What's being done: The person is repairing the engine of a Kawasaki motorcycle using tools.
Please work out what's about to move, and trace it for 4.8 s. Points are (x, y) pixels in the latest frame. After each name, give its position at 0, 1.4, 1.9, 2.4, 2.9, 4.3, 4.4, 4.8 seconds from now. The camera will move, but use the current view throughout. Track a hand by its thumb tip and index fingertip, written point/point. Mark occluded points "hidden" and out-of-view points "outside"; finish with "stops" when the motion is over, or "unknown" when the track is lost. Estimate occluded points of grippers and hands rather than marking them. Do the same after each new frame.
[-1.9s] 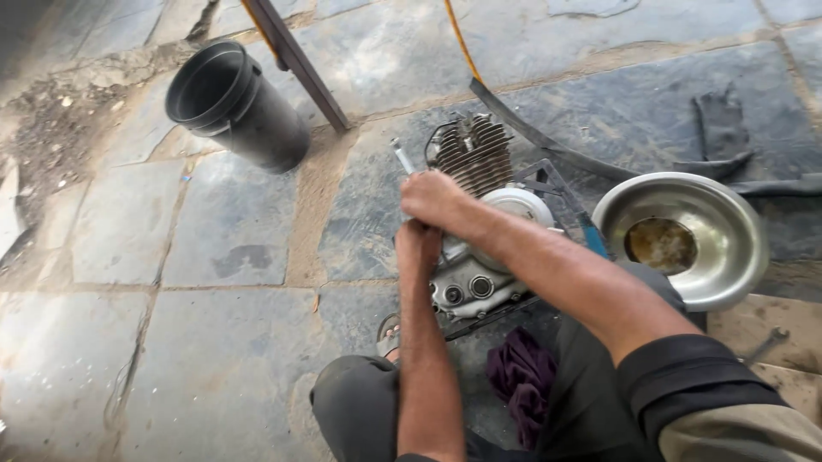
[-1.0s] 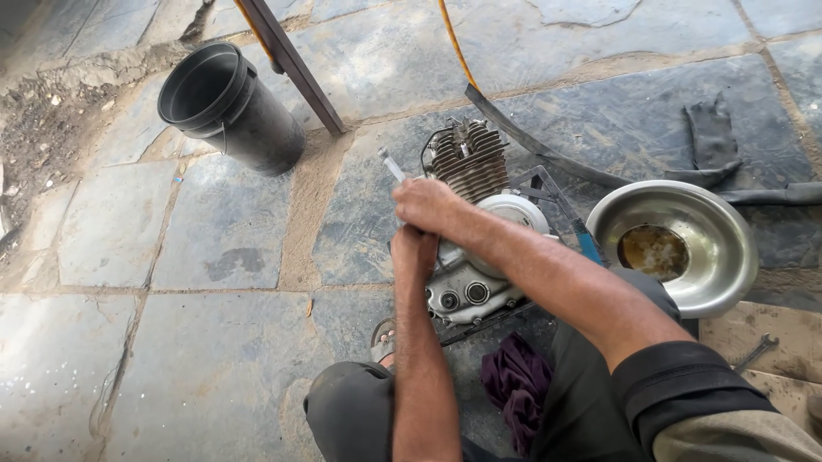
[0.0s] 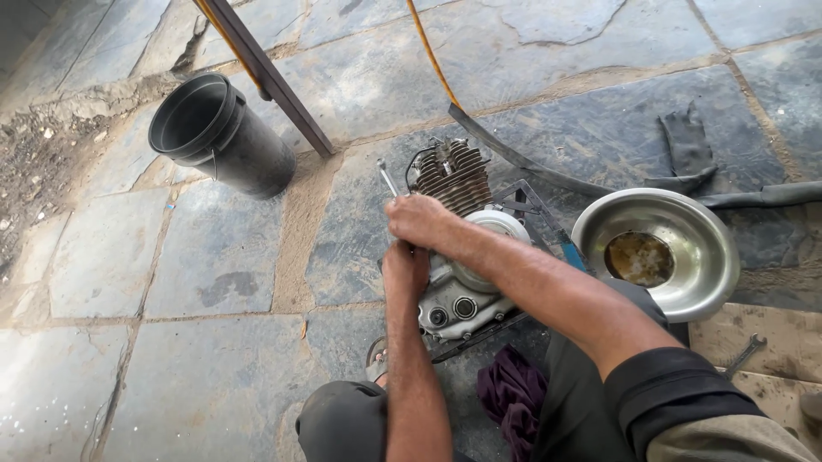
silver ring spanner: (399, 200) (456, 193) (397, 201) (438, 191) (460, 195) stops
left hand: (421, 240)/(417, 245) (426, 241)/(428, 235) (424, 236)/(419, 242) (427, 240)/(426, 235) (431, 238)/(433, 234) stops
right hand: (419, 231)/(408, 227) (448, 217)/(445, 209) (415, 226)/(408, 224) (439, 211)/(434, 212) (450, 211)/(451, 213) (449, 198)/(426, 186) (420, 199)/(389, 166) (404, 262)/(381, 232)

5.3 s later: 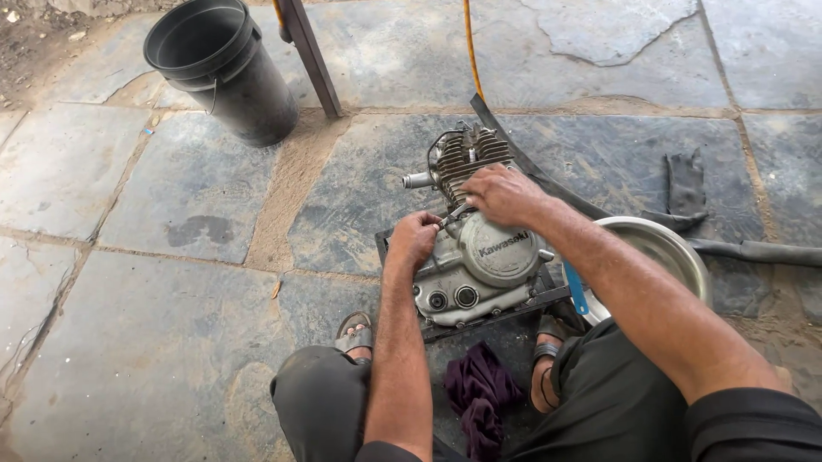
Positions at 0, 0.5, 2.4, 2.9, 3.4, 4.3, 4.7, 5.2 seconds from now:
silver ring spanner: (477, 196) (479, 196) hidden hidden hidden (520, 192) (525, 189) (487, 165)
right hand: (467, 201)/(464, 190) (458, 200)/(480, 188) outside unknown

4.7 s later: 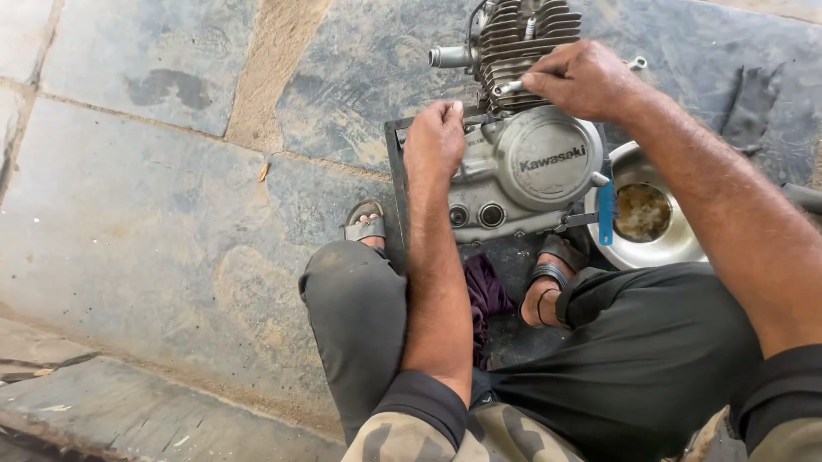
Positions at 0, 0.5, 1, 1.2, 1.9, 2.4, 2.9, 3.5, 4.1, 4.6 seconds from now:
silver ring spanner: (570, 76) (529, 31) (543, 73) (553, 88) (521, 79) (481, 42) (491, 55) (428, 61) (483, 54) (454, 60)
left hand: (458, 104)/(458, 108) (481, 111)/(485, 103) (482, 121)/(480, 120) (485, 119)/(489, 116) (473, 120)/(477, 115) (474, 117)/(468, 109) (467, 120)/(466, 116) (461, 117)/(448, 122) (459, 109)/(457, 106) (450, 121)/(443, 119)
right hand: (531, 80)/(526, 73) (485, 102)/(498, 83) (514, 93)/(540, 76) (528, 98)/(544, 94) (541, 82)/(529, 80) (478, 37)/(474, 27) (498, 78)/(488, 65) (447, 92)/(435, 93) (486, 70)/(480, 67) (455, 87)/(444, 84)

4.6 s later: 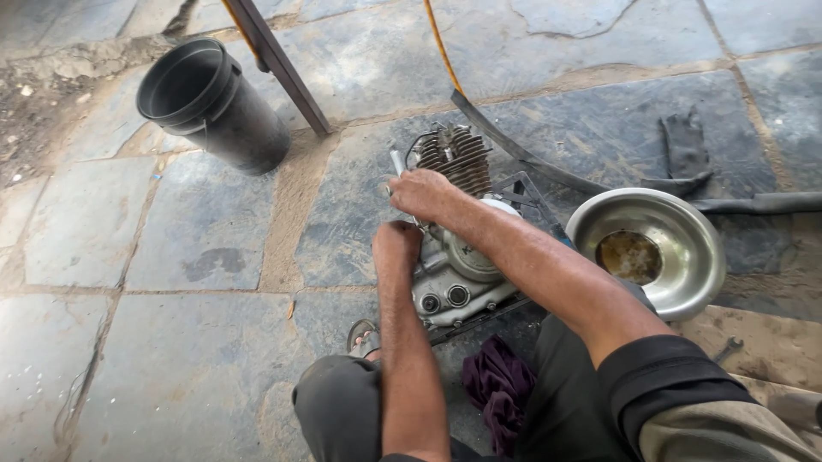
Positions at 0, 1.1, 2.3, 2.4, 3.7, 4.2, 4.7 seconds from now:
silver ring spanner: (407, 190) (449, 183) (448, 187) (443, 186) hidden hidden hidden
left hand: (416, 233)/(413, 232) (418, 230)/(420, 227) (417, 232)/(421, 226) (416, 229)/(423, 227) (428, 189)/(428, 191) unknown
right hand: (414, 207)/(406, 207) (444, 200)/(445, 194) (446, 200)/(444, 196) (439, 199)/(440, 195) (461, 161)/(464, 159) unknown

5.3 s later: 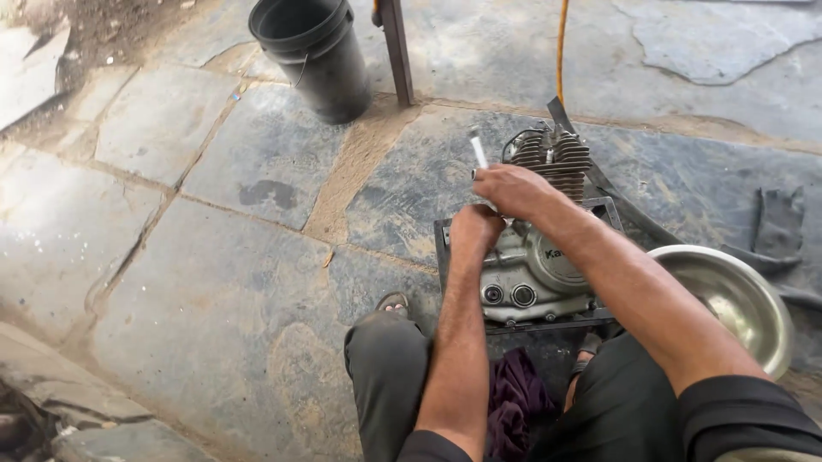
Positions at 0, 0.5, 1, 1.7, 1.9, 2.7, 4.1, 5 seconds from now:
silver ring spanner: (487, 173) (508, 183) (510, 173) (542, 199) (517, 180) (489, 175) (510, 173) (504, 174)
right hand: (495, 198)/(487, 196) (511, 202)/(506, 198) (515, 190)/(511, 183) (531, 207)/(530, 202) (518, 201)/(514, 194) (495, 201)/(485, 197) (518, 195)/(503, 189) (511, 190)/(503, 184)

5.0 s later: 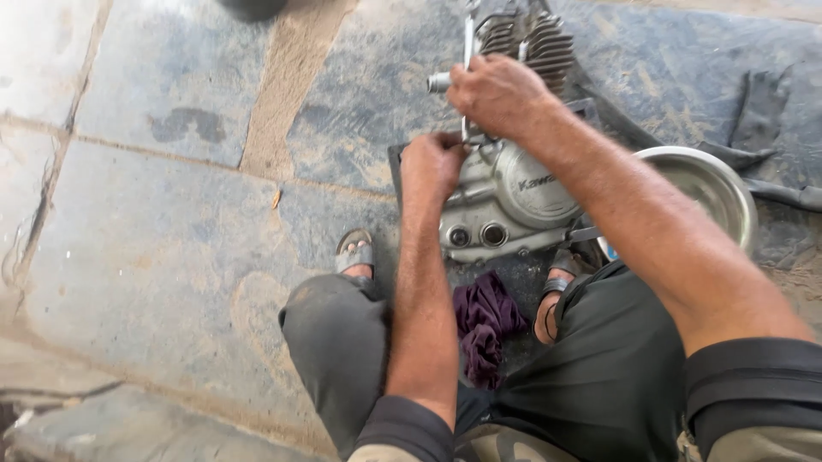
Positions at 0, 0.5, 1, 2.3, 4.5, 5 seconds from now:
silver ring spanner: (467, 80) (424, 87) (505, 87) (449, 86) (514, 89) (510, 86)
left hand: (466, 149)/(460, 145) (445, 148)/(436, 147) (464, 143)/(463, 137) (467, 148)/(462, 147) (465, 143)/(474, 132) (461, 140)/(470, 129)
right hand: (477, 101)/(468, 93) (432, 128)/(428, 121) (488, 112)/(488, 110) (468, 127)/(458, 116) unknown

